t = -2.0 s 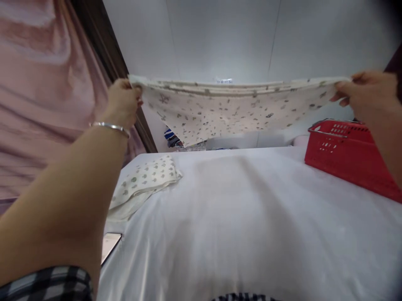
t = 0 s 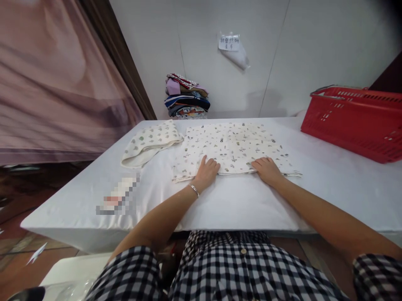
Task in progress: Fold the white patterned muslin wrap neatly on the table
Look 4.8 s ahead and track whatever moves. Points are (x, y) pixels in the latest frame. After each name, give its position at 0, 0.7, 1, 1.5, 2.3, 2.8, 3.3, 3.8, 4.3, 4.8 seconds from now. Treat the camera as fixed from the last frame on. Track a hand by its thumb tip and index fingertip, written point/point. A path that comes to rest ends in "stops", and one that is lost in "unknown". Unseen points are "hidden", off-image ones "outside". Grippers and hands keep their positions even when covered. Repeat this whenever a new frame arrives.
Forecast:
left hand: (212, 168)/(218, 168) (221, 176)/(226, 175) (226, 178)/(228, 175) (235, 177)/(233, 174) (234, 179)/(232, 180) (234, 177)/(232, 178) (230, 175)/(231, 177) (233, 181)/(233, 181) (234, 177)/(234, 178) (237, 179)/(235, 173)
right hand: (259, 167)/(252, 166) (259, 174)/(253, 176) (256, 176)/(250, 175) (250, 177)/(246, 174) (249, 179)/(246, 179) (249, 175)/(247, 178) (248, 177)/(247, 178) (247, 178)/(248, 181) (246, 181)/(247, 179) (248, 174)/(246, 174)

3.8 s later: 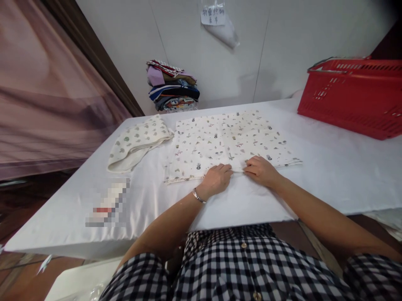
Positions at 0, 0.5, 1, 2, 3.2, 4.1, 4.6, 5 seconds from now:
left hand: (229, 176)/(230, 176) (230, 171)/(231, 172) (233, 173)/(231, 167) (231, 165)/(230, 165) (234, 171)/(231, 172) stops
right hand: (244, 171)/(245, 173) (243, 174)/(244, 172) (244, 167)/(242, 167) (238, 174)/(235, 175) (242, 173)/(238, 171) (298, 170)/(293, 168) (308, 161)/(308, 168) (299, 158)/(308, 163)

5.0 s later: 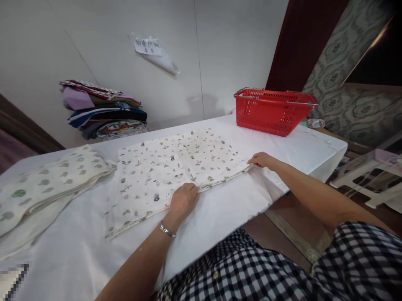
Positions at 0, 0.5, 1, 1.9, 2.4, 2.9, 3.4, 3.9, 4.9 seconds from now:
white muslin wrap with small animal print: (176, 166) (175, 167) (177, 168) (179, 168) (179, 168) (180, 169) (179, 167) (180, 167) (186, 168)
right hand: (247, 161)/(253, 164) (247, 166)/(255, 169) (252, 159)/(255, 161) (254, 165)/(253, 165) (249, 159)/(249, 158) (249, 161)/(251, 162) (246, 168)/(243, 168) (236, 174)/(234, 176) (205, 195)/(203, 194)

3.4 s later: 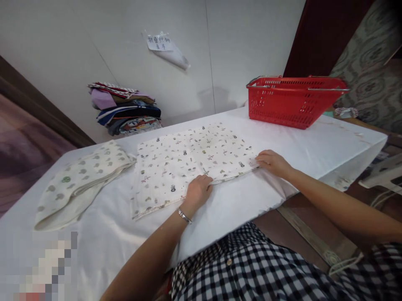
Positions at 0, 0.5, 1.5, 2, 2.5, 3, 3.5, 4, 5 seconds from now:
left hand: (209, 185)/(212, 183) (210, 186)/(213, 187) (212, 186)/(211, 185) (202, 188)/(202, 188) (152, 207)/(156, 204) (121, 231)/(127, 227) (132, 228)/(138, 224) (132, 222)/(132, 226) (132, 226)/(137, 220)
right hand: (257, 162)/(254, 162) (247, 168)/(244, 170) (215, 187)/(213, 186) (216, 187)/(211, 186) (217, 188)/(208, 188) (212, 189)/(208, 187) (210, 190)/(206, 187) (210, 191)/(205, 190) (209, 193)/(204, 191)

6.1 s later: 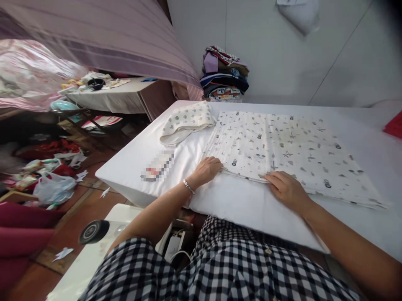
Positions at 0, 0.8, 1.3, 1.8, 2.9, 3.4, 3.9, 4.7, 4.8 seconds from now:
left hand: (222, 168)/(222, 170) (231, 167)/(231, 168) (234, 172)/(235, 172) (232, 173)/(231, 175) (233, 174)/(232, 177) (235, 174)/(232, 176) (236, 175)/(233, 175) (233, 168)/(234, 170) (233, 169)/(233, 171)
right hand: (270, 183)/(263, 178) (268, 179)/(263, 179) (272, 181)/(260, 180) (263, 184)/(260, 181) (265, 183)/(259, 184) (263, 183)/(259, 182) (265, 180)/(260, 182) (266, 180)/(256, 174) (267, 179)/(256, 175)

